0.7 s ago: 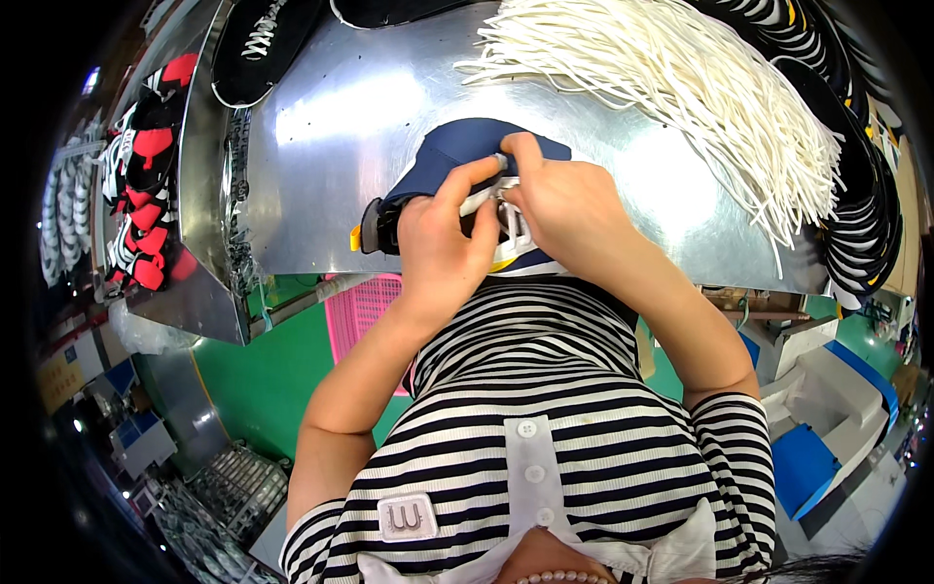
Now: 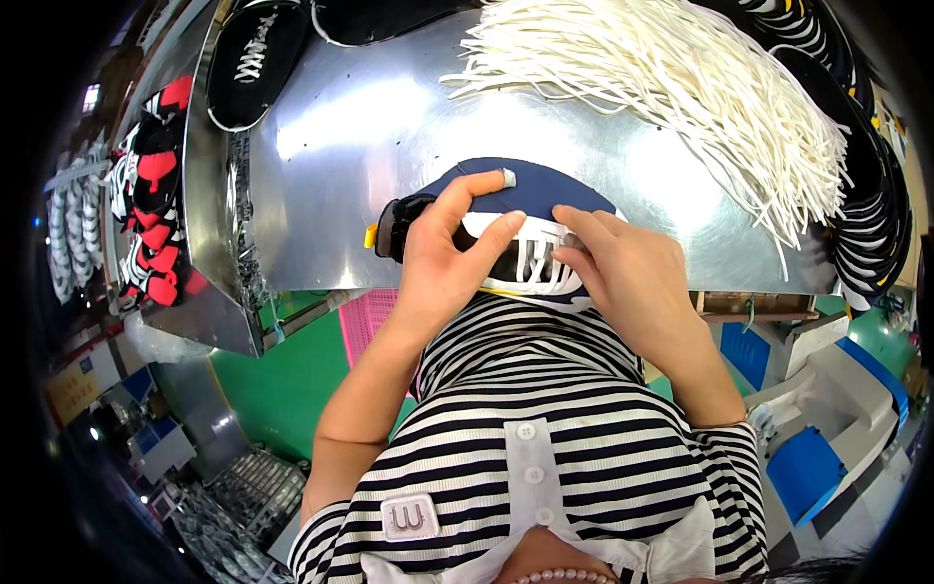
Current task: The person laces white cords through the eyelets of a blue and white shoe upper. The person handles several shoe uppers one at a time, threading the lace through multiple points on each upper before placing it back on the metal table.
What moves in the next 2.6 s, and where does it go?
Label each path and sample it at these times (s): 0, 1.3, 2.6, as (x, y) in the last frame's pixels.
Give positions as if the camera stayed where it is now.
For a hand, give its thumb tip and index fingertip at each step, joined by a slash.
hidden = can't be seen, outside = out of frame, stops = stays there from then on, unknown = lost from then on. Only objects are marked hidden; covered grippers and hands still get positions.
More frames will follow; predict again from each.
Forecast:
blue and white shoe upper: (508, 226) (525, 196) (513, 192)
white shoelace: (541, 258) (520, 222) (535, 203)
left hand: (512, 215)/(501, 182) (504, 182)/(500, 148) (521, 236)/(502, 213)
right hand: (560, 251)/(562, 216) (513, 333)/(490, 340) (553, 254)/(565, 248)

